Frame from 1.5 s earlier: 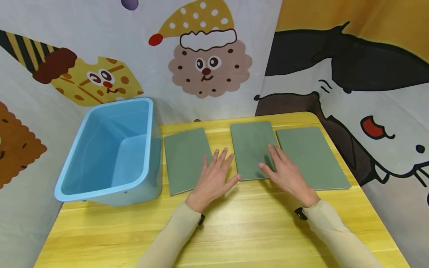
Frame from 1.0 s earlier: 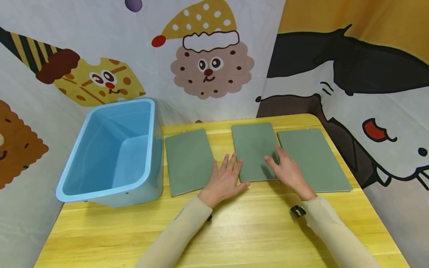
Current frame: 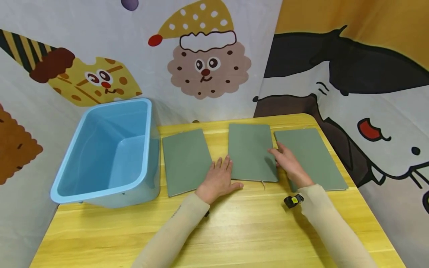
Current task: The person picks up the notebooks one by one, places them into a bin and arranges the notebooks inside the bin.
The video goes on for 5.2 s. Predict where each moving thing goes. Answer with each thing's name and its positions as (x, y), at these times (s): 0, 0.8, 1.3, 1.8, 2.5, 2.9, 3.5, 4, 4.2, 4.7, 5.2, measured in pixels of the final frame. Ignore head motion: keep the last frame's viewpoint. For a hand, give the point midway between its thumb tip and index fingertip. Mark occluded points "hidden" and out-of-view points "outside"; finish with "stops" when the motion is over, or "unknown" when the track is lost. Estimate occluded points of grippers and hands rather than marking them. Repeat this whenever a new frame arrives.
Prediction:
green hardcover notebook: (252, 152) (252, 149) (252, 148) (256, 148) (262, 146) (261, 144) (257, 143) (253, 143) (251, 144) (247, 144) (238, 143)
left hand: (238, 173) (237, 173) (237, 173) (236, 170) (217, 161) (201, 155) (152, 144) (87, 151) (69, 155) (66, 162) (71, 166)
right hand: (275, 145) (273, 145) (273, 145) (279, 144) (288, 143) (287, 142) (286, 140) (284, 139) (282, 140) (280, 140) (272, 139)

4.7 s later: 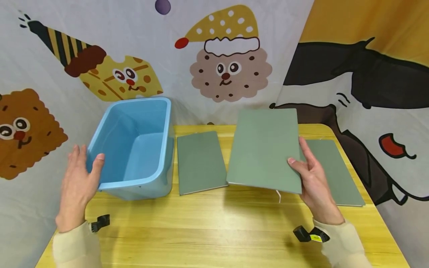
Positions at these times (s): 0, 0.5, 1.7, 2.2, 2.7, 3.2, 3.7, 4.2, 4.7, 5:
green hardcover notebook: (265, 148) (256, 147) (196, 139) (170, 134) (144, 137) (136, 141) (132, 144) (134, 145) (151, 157) (151, 157)
right hand: (298, 147) (290, 145) (232, 131) (203, 125) (174, 125) (155, 126) (150, 127) (142, 134) (165, 139) (211, 140)

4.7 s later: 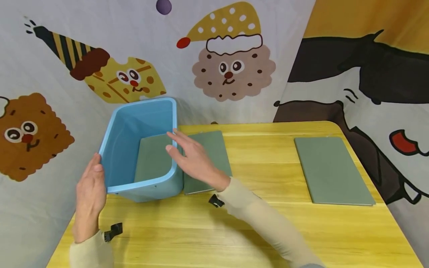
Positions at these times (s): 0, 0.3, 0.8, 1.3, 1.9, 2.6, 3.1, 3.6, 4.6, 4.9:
right hand: (168, 140) (214, 140) (293, 146) (337, 157) (346, 168) (346, 166) (350, 169) (355, 167) stops

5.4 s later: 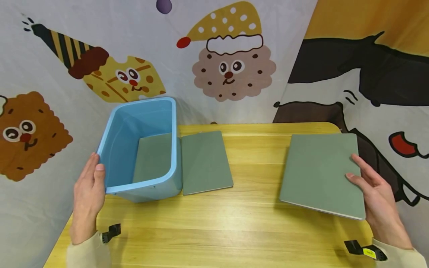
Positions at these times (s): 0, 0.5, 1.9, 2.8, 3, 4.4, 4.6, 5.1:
green hardcover notebook: (324, 174) (315, 171) (270, 161) (231, 153) (221, 149) (158, 131) (153, 131) (143, 137)
right hand: (354, 165) (347, 161) (299, 148) (258, 136) (248, 131) (183, 113) (175, 113) (160, 116)

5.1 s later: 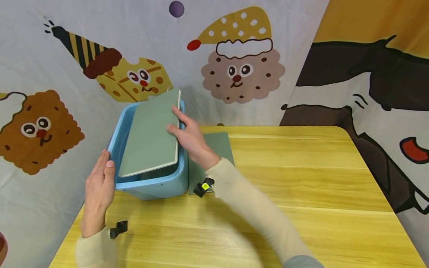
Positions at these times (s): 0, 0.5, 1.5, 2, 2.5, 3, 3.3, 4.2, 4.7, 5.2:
green hardcover notebook: (153, 136) (145, 141) (160, 156) stops
green hardcover notebook: (213, 153) (213, 153) (213, 153) (213, 153) (213, 153) (213, 153) (203, 164) (210, 163) (224, 165) (231, 168)
right hand: (170, 115) (158, 123) (178, 121) (216, 138) (231, 150) (231, 154) (233, 150) (227, 150) (239, 151) (250, 151)

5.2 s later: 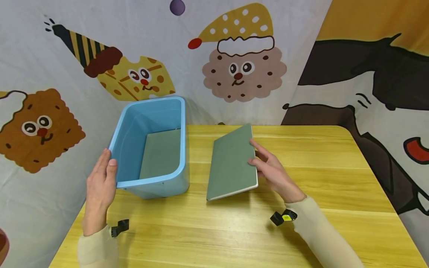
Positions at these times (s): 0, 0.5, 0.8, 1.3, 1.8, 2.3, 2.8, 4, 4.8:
green hardcover notebook: (233, 163) (240, 157) (242, 153) (239, 146) (218, 138) (194, 136) (170, 136) (146, 140) (150, 145)
right hand: (252, 150) (264, 145) (268, 142) (267, 137) (251, 128) (226, 122) (198, 118) (162, 124) (157, 126)

